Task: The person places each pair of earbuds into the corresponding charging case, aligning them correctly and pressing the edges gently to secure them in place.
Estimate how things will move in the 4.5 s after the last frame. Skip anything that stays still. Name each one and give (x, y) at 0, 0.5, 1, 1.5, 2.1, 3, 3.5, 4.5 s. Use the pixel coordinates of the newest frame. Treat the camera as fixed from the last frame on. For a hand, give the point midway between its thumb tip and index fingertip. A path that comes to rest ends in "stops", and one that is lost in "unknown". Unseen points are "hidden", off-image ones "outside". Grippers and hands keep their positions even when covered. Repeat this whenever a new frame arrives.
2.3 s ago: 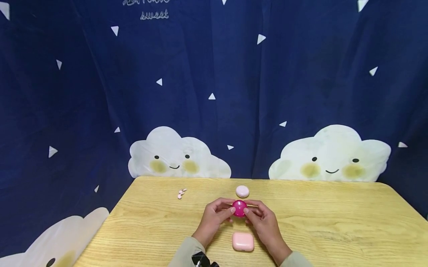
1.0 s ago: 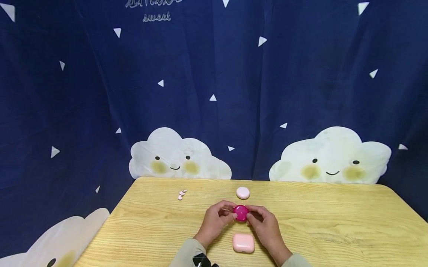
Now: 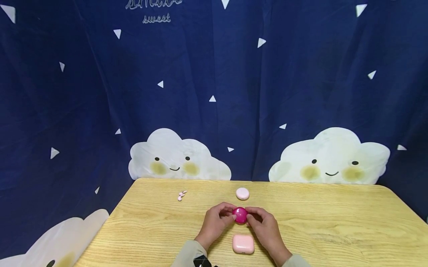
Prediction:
left hand: (238, 212) (238, 212) (238, 212) (238, 211) (237, 210) (232, 189) (234, 190) (235, 189)
right hand: (247, 211) (247, 211) (248, 211) (249, 211) (251, 210) (255, 191) (252, 193) (250, 190)

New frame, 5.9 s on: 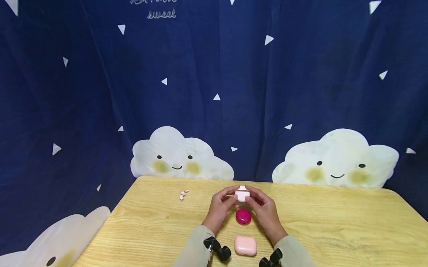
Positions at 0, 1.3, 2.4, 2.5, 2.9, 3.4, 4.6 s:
pale pink earbud: (182, 197) (182, 197) hidden hidden hidden (187, 198) (213, 191)
left hand: (241, 192) (238, 190) (191, 182) (186, 185) (184, 194) (186, 200) (215, 192)

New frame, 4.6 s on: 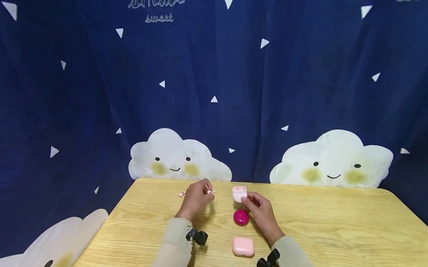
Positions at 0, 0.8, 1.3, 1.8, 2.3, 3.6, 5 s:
pale pink earbud: (211, 192) (231, 191) (232, 192) stops
left hand: (212, 194) (234, 191) (235, 191) (237, 192) (235, 192) (206, 186) (185, 196)

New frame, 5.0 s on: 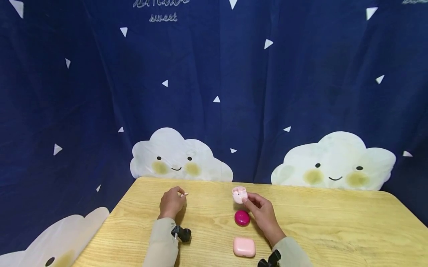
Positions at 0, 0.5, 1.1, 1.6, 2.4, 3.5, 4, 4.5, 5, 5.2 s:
pale pink earbud: (183, 195) (186, 199) (191, 193) (206, 183) (225, 182) (236, 187) (237, 188) (239, 189) stops
left hand: (186, 195) (188, 200) (193, 193) (208, 183) (229, 183) (237, 187) (240, 189) (242, 189) stops

